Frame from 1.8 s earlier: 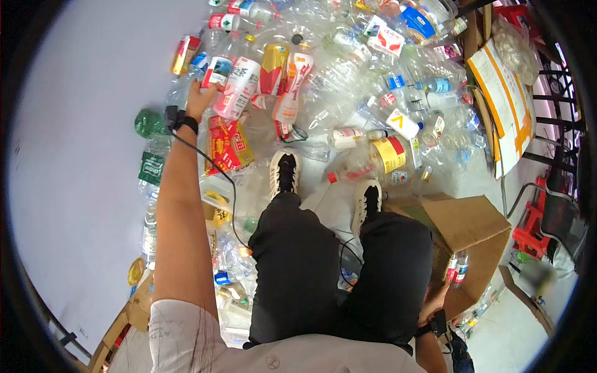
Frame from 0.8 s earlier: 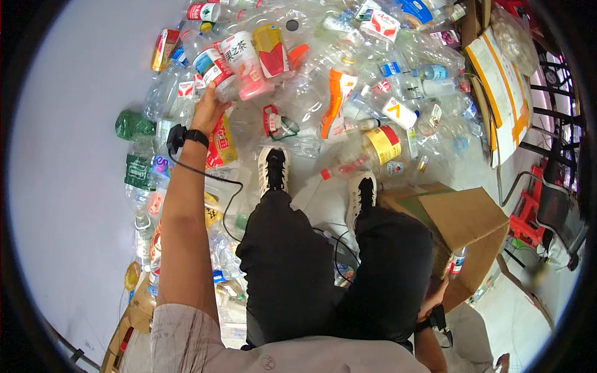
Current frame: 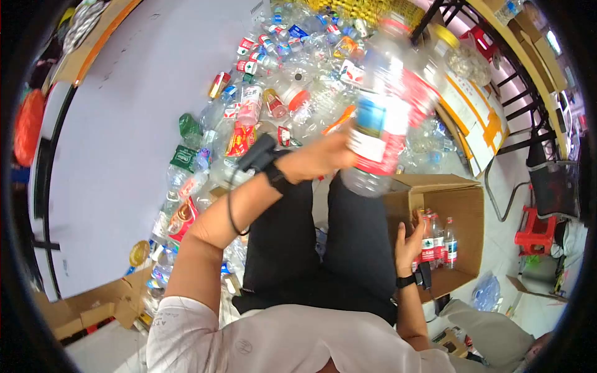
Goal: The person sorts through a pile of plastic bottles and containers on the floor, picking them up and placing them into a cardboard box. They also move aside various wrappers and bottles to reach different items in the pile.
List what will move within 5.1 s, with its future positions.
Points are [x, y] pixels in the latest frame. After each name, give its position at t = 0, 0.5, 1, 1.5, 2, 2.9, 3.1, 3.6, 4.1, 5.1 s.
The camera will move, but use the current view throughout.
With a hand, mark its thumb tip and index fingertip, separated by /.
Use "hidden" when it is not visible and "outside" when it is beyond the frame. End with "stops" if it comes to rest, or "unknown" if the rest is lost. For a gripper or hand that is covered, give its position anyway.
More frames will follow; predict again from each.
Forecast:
large water bottle with red, white and blue label: [381, 117] [444, 244] [414, 204] [415, 205] [415, 204] [414, 203] [414, 203] [433, 232] [475, 239] [455, 249]
red-label bottle with yellow cap: [424, 84] [473, 231] [441, 247] [427, 245] [428, 244] [440, 241] stops
left hand: [360, 160]/[377, 146] [429, 280]/[436, 259] [403, 236]/[416, 224] stops
right hand: [405, 224]/[419, 212] [439, 259]/[440, 246] [435, 273]/[449, 270] [420, 269]/[434, 267] [422, 267]/[438, 260] [433, 263]/[450, 258] [435, 263]/[455, 255] [421, 265]/[429, 238] [465, 253]/[476, 251] [424, 242]/[431, 230]

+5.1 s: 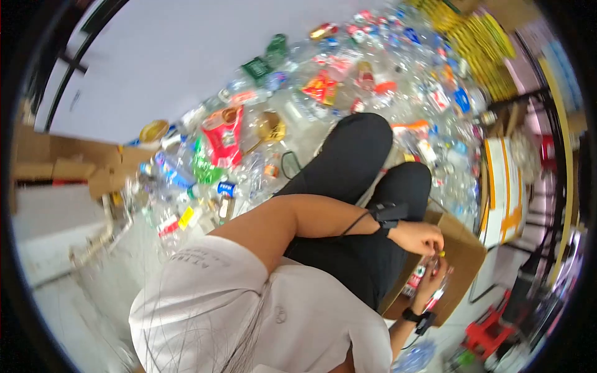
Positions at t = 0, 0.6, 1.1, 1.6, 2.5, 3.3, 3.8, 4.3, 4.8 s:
large clear bottle with loose red wrapper: [224, 135] [224, 135] [227, 136] [212, 137] [169, 179] stops
bright green soda bottle: [205, 163] [205, 163] [205, 163] [210, 153] [219, 134] [222, 162] stops
clear jug with red and yellow label: [320, 89] [320, 89] [320, 89] [320, 89] [320, 89] [326, 87] [316, 87] [246, 110] [237, 123]
left hand: [431, 254]/[438, 251] [392, 141]/[401, 129] [216, 157]/[198, 169] [200, 153]/[200, 158] [227, 137]/[226, 133] [324, 99]/[332, 84] [312, 93]/[322, 84] [238, 127]/[249, 108] [327, 79]/[329, 64]
right hand: [431, 263]/[441, 257] [419, 251]/[436, 242] [428, 257]/[441, 249] [421, 250]/[438, 246] [414, 253]/[436, 246] [415, 252]/[431, 247] [417, 254]/[431, 249] stops

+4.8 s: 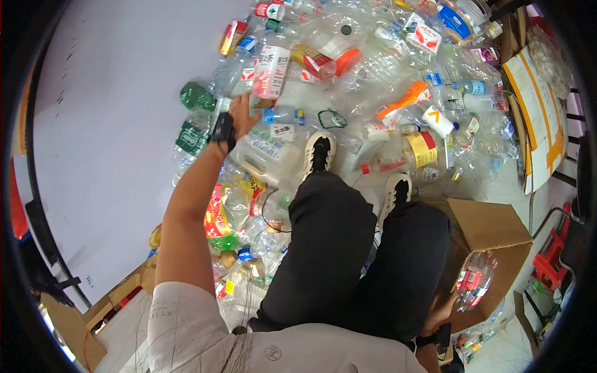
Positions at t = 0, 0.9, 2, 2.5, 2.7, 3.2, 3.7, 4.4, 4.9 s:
large pink and white tea bottle: [271, 71] [284, 76] [521, 221] [509, 228] [511, 232] [506, 223] [501, 310] [440, 293] [439, 296]
clear water bottle with white and red label: [248, 76] [248, 76] [248, 76] [252, 79] [256, 85] [239, 96] [541, 262] [486, 246] [488, 290]
left hand: [258, 114]/[249, 92] [292, 86]/[281, 79] [338, 74]/[334, 63] [269, 100]/[250, 98] [278, 108]/[264, 108] [265, 127]/[257, 118] [467, 332]/[498, 307] [445, 310]/[462, 277] [432, 329]/[464, 305]
right hand: [440, 295]/[456, 284] [442, 297]/[458, 291] [488, 237]/[502, 234] [488, 242]/[498, 231] [488, 247]/[499, 236] [477, 238]/[496, 232] [474, 327]/[493, 322] [422, 318]/[446, 308] [439, 340]/[470, 326]

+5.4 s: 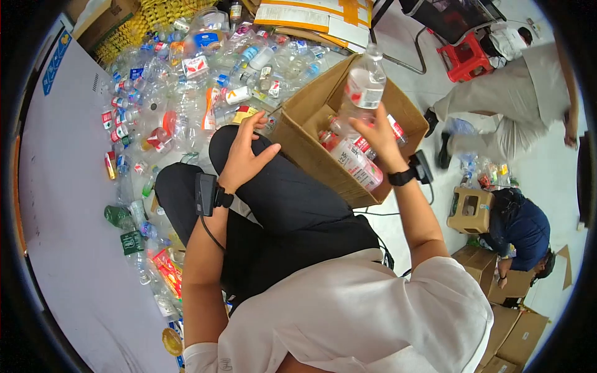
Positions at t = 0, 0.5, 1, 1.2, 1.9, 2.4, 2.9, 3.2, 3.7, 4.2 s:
clear water bottle with white and red label: [364, 90] [361, 138] [358, 138] stops
clear water bottle with white and red label: hidden hidden hidden hidden hidden hidden hidden hidden [149, 162] [141, 114]
bottle with gold and red label: [155, 140] [155, 140] [155, 140] [155, 140] [155, 140] [155, 140] [155, 140] [155, 144] [159, 155] [159, 155]
left hand: [274, 146]/[262, 110] [275, 145]/[275, 123] [276, 146]/[275, 127] [274, 145]/[274, 126] [244, 133]/[246, 119] [139, 131]/[137, 126] [160, 154]/[158, 160] [151, 149]/[161, 150] [156, 145]/[161, 147] [148, 113]/[142, 114]
right hand: [351, 121]/[364, 98] [369, 158]/[378, 142] [369, 159]/[378, 141] [369, 156]/[378, 138] [305, 162]/[302, 136] [308, 151]/[308, 132] [304, 145]/[307, 137] [313, 146]/[318, 141] [322, 149]/[327, 142] [313, 147]/[314, 136]

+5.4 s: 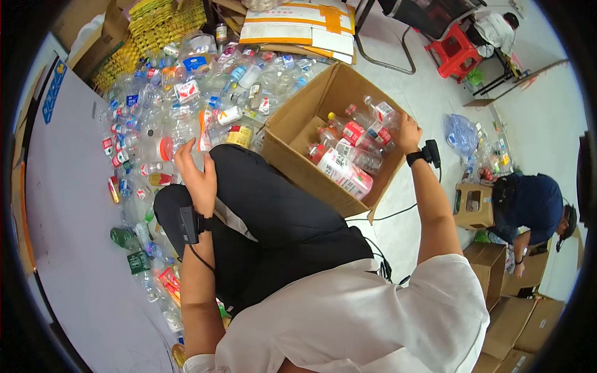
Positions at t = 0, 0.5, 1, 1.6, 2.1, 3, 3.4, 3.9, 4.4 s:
orange and white drink bottle: [205, 129] [205, 129] [205, 129] [205, 129] [205, 129] [205, 129] [205, 129] [201, 154] [208, 158]
left hand: [205, 156]/[193, 141] [216, 157]/[206, 142] [201, 160]/[191, 148] [127, 209]/[120, 208] [141, 189]/[134, 186] [150, 165]/[144, 164] [204, 152]/[203, 141] [195, 168]/[193, 161] [205, 181]/[207, 171]
right hand: [391, 130]/[401, 111] [390, 128]/[397, 119] [297, 164]/[296, 146] [297, 166]/[299, 150] [303, 166]/[302, 149] [310, 164]/[311, 152] [307, 162]/[306, 151] [302, 159]/[299, 147] [304, 161]/[301, 147]

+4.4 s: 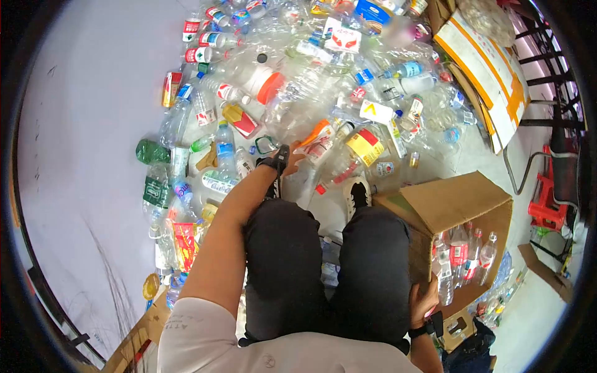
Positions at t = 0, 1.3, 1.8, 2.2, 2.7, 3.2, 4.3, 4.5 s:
orange and white drink bottle: [315, 140] [461, 198] [470, 298] [463, 265] [459, 263] [458, 269] stops
left hand: [295, 168]/[305, 156] [420, 293]/[464, 266] [411, 344]/[433, 334] [359, 275]/[364, 262] [362, 266]/[368, 255] [365, 277]/[372, 270] [354, 260]/[361, 250] [355, 255]/[362, 244]
right hand: [421, 283]/[431, 271] [426, 298]/[448, 287] [461, 326]/[474, 312] [458, 289]/[467, 284] [457, 284]/[468, 280] [445, 300]/[456, 291] [415, 276]/[434, 266] [415, 280]/[433, 270]

